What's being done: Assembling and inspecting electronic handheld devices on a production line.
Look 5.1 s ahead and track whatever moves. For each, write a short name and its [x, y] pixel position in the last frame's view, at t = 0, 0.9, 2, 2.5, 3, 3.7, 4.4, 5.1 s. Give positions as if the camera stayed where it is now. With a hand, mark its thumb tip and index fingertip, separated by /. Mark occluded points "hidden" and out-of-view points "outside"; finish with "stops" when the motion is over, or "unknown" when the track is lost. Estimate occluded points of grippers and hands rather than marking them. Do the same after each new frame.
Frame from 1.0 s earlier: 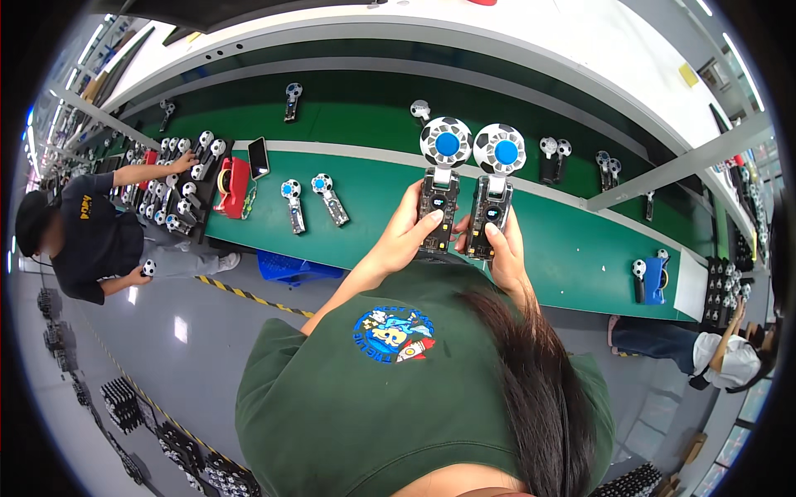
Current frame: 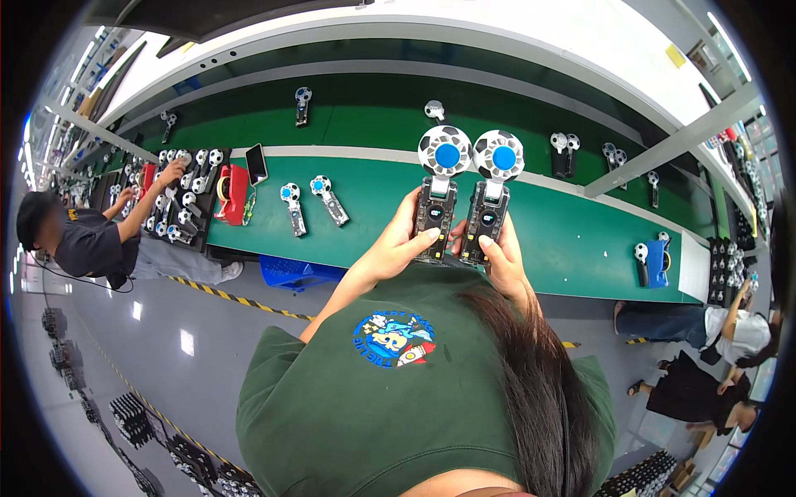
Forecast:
soccer-ball handheld fan: [439, 193] [310, 183] [383, 131] [337, 110] [347, 109] [357, 122] stops
soccer-ball handheld fan: [491, 196] [639, 198] [433, 146] [388, 118] stops
left hand: [433, 233]/[432, 189] [336, 203]/[349, 185] [383, 125]/[375, 122] [332, 211]/[319, 219] [329, 214]/[317, 218] [344, 252]/[342, 248] [368, 301]/[365, 294] [346, 343]/[351, 338]
right hand: [482, 238]/[476, 207] [661, 217]/[620, 173] [430, 128]/[438, 127] [350, 132]/[355, 125] [347, 129]/[359, 120] [436, 148]/[429, 142] [436, 152]/[422, 147] [389, 241]/[350, 248]

